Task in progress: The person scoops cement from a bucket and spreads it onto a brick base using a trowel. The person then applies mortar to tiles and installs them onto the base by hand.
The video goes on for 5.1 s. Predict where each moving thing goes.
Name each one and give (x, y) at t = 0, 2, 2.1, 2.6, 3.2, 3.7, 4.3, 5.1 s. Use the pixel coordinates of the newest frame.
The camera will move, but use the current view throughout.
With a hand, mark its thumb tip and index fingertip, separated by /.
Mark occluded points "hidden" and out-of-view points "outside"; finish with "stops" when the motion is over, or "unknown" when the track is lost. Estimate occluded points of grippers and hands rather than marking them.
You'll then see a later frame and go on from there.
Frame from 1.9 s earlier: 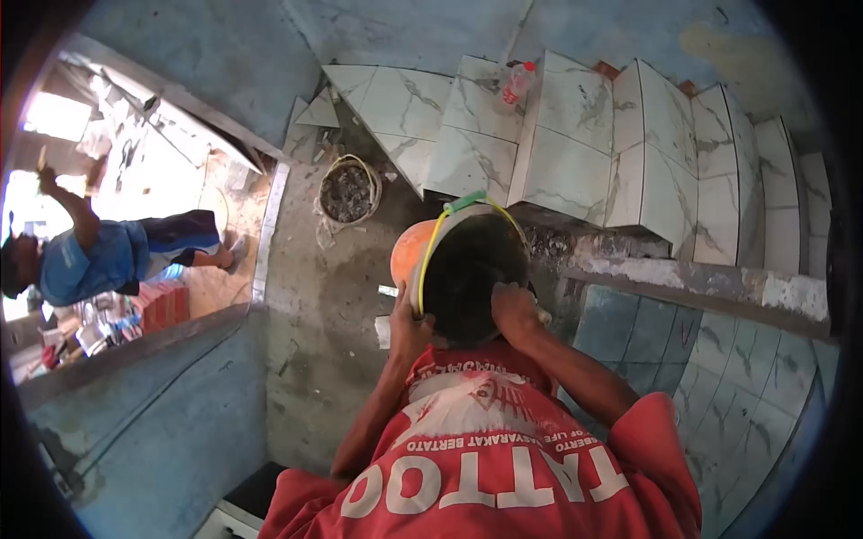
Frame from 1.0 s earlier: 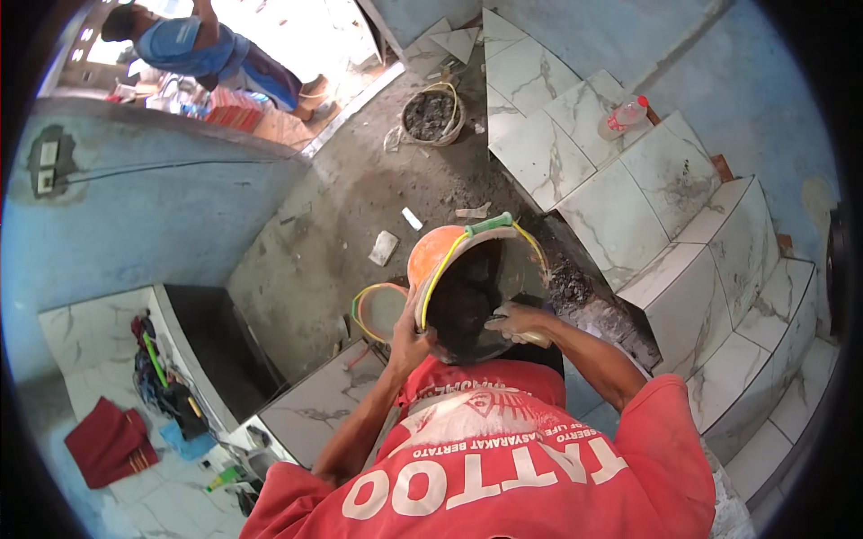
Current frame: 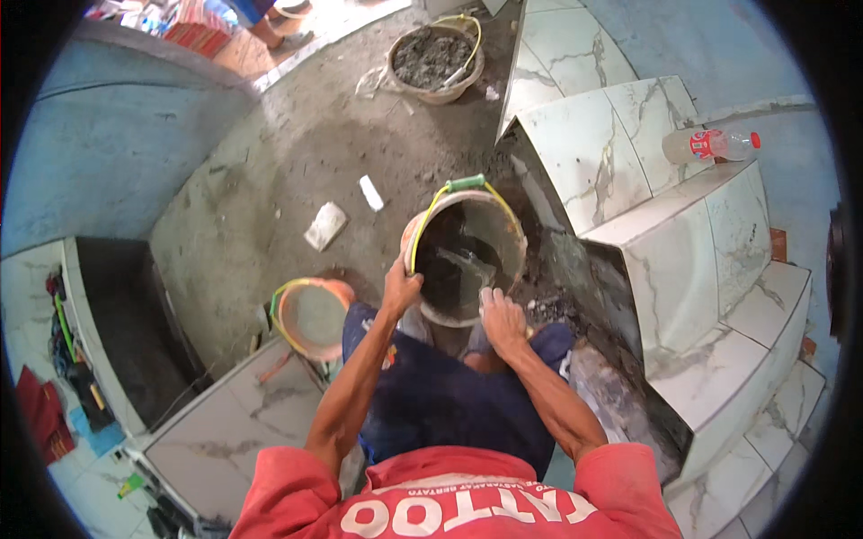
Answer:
orange cement bucket with yellow handle and green grip: (465, 257) (421, 237) (423, 237) (431, 239) (440, 250) stops
trowel with wooden handle: (479, 279) (527, 220) (529, 221) (544, 240) (443, 256) (461, 267) (530, 197) (528, 197)
left hand: (416, 277)/(410, 246) (369, 233)/(368, 228) (369, 233)/(367, 228) (385, 229)/(384, 222) (406, 233)/(407, 221) (399, 231)/(400, 221) unknown
right hand: (487, 300)/(489, 296) (518, 235)/(525, 237) (518, 228)/(522, 234) (544, 243)/(546, 253) (452, 260)/(448, 253) (470, 282)/(473, 271) (519, 198)/(520, 206) (518, 201)/(516, 209)

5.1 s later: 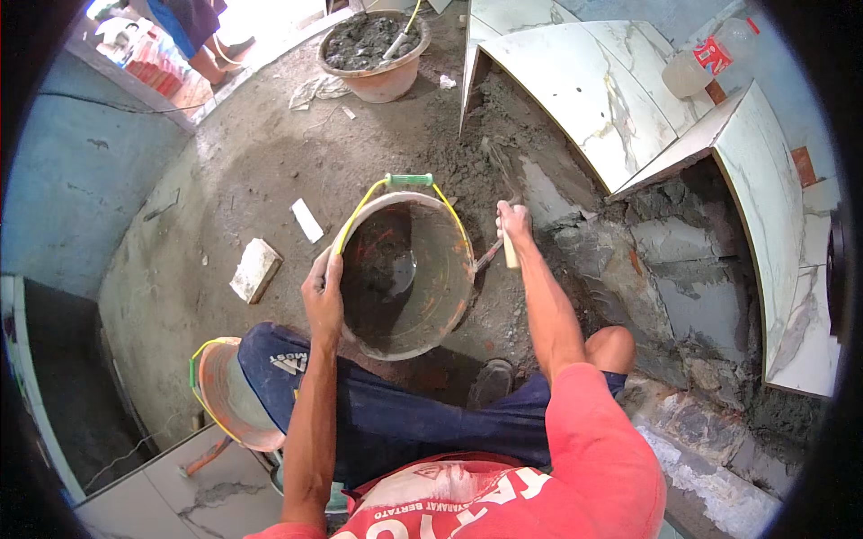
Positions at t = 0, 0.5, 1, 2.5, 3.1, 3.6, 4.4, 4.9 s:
trowel with wooden handle: (510, 198) (529, 239) (568, 250) (555, 265) (587, 261) (579, 270) (598, 284) (502, 325)
left hand: (337, 259)/(336, 247) (348, 259)/(345, 246) (332, 259)/(333, 245) (332, 248)/(336, 238) (324, 247)/(328, 237) (323, 245)/(326, 236) (338, 257)/(331, 230) (348, 288)/(345, 243)
right hand: (498, 206)/(498, 219) (525, 243)/(526, 257) (557, 258)/(558, 276) (542, 281)/(545, 290) (568, 270)/(569, 286) (576, 281)/(576, 303) (601, 299)/(602, 316) (527, 350)/(533, 341)

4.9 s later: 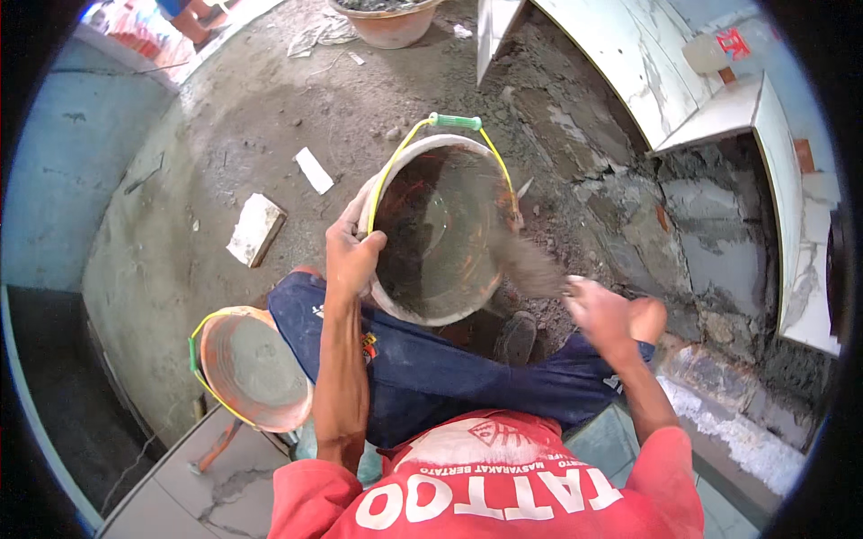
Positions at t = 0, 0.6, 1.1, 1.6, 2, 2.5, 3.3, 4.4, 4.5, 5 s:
orange cement bucket with yellow handle and green grip: (436, 229) (462, 245) (472, 238) (447, 232) (448, 232) (462, 236) (458, 231) (474, 254) stops
trowel with wooden handle: (539, 274) (450, 281) (507, 273) (646, 269) (649, 250) (650, 254) (687, 245) (456, 278) (451, 280) (647, 272)
left hand: (382, 236)/(377, 187) (416, 238)/(409, 201) (428, 218)/(413, 191) (384, 219)/(382, 185) (384, 218)/(382, 184) (403, 220)/(403, 182) (399, 213)/(400, 176) (437, 229)/(434, 198) (442, 226)/(436, 198) (437, 214)/(429, 192)
right hand: (566, 298)/(569, 290) (473, 286)/(478, 280) (521, 308)/(526, 288) (638, 294)/(644, 301) (651, 253)/(651, 270) (645, 266)/(643, 282) (685, 269)/(675, 292) (474, 282)/(469, 271) (477, 289)/(469, 276) (641, 304)/(641, 308)

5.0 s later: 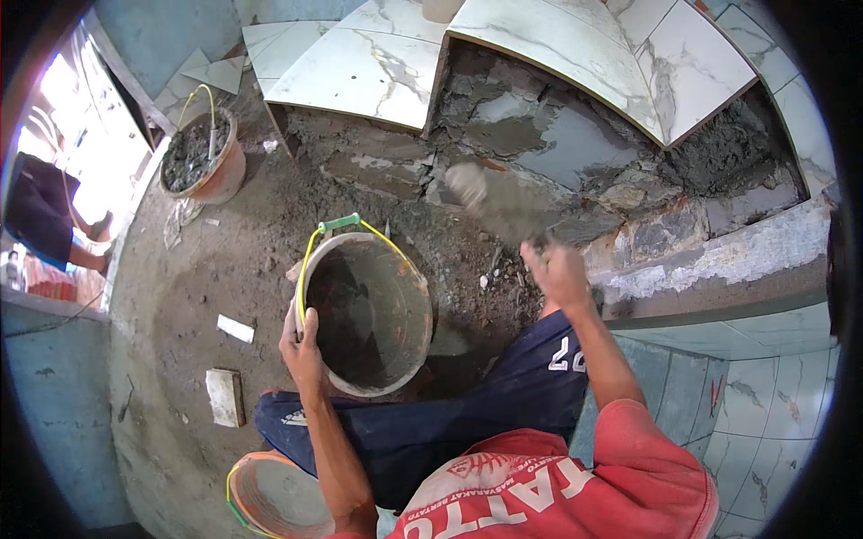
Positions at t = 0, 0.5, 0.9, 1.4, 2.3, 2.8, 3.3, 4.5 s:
orange cement bucket with yellow handle and green grip: (361, 314) (364, 308) (366, 309) (357, 313) (354, 323) (373, 312) (347, 319) (329, 314)
trowel with wooden handle: (510, 218) (583, 181) (570, 169) (551, 182) (374, 341) (394, 362) (526, 256) (550, 205)
left hand: (310, 310)/(301, 297) (313, 304)/(303, 290) (317, 303)/(307, 290) (313, 310)/(302, 294) (308, 338)/(298, 303) (323, 303)/(314, 291) (289, 341)/(275, 310) (268, 331)/(260, 312)
right hand: (522, 248)/(533, 248) (575, 199)/(574, 231) (561, 191)/(555, 221) (540, 209)/(540, 233) (387, 332)/(380, 327) (427, 369)/(414, 353) (524, 314)/(522, 297) (551, 195)/(536, 201)

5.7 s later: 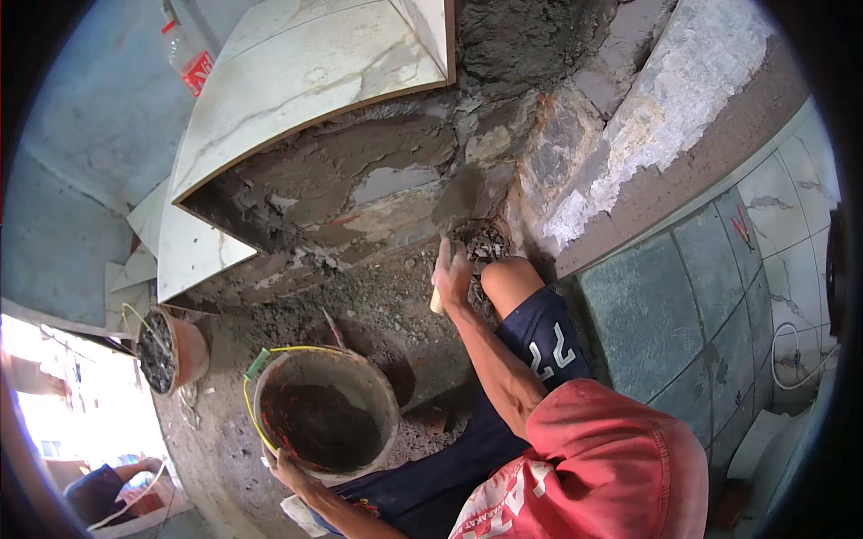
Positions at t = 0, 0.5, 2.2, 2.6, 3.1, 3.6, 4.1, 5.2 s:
trowel with wooden handle: (454, 218) (425, 200) (365, 370) (382, 403) (374, 409) (457, 226) (465, 206) (370, 342)
left hand: (288, 452)/(269, 432) (291, 448)/(269, 426) (328, 434)/(300, 412) (319, 431)/(299, 418) (296, 434)/(286, 424) (281, 433)/(274, 423) (282, 429)/(276, 419) (295, 438)/(277, 418)
right hand: (449, 234)/(445, 247) (416, 231)/(418, 231) (376, 377)/(373, 373) (385, 404)/(387, 400) (404, 409)/(408, 400) (479, 240)/(490, 230) (462, 201)/(487, 206) (414, 346)/(411, 322)

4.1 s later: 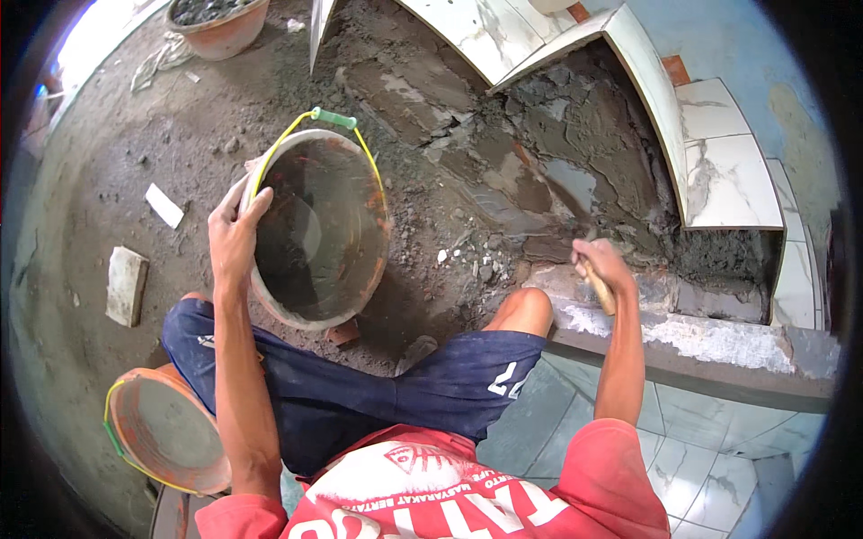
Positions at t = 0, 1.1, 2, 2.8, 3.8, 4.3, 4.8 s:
orange cement bucket with yellow handle and green grip: (314, 229) (300, 240) (312, 245) (317, 249) (338, 248) (324, 234) (294, 226)
trowel with wooden handle: (569, 247) (430, 231) (297, 272) (335, 234) (338, 279) (367, 267) (488, 230)
left hand: (267, 191)/(262, 174) (253, 213)/(256, 176) (257, 222)/(266, 186) (274, 225)/(282, 189) (321, 234)/(320, 194) (273, 197)/(267, 183) (224, 184)/(219, 178)
right hand: (573, 243)/(577, 262) (468, 274)/(476, 257) (321, 280)/(323, 276) (351, 244)/(349, 234) (350, 285)/(352, 277) (383, 296)/(381, 278) (501, 252)/(508, 244)

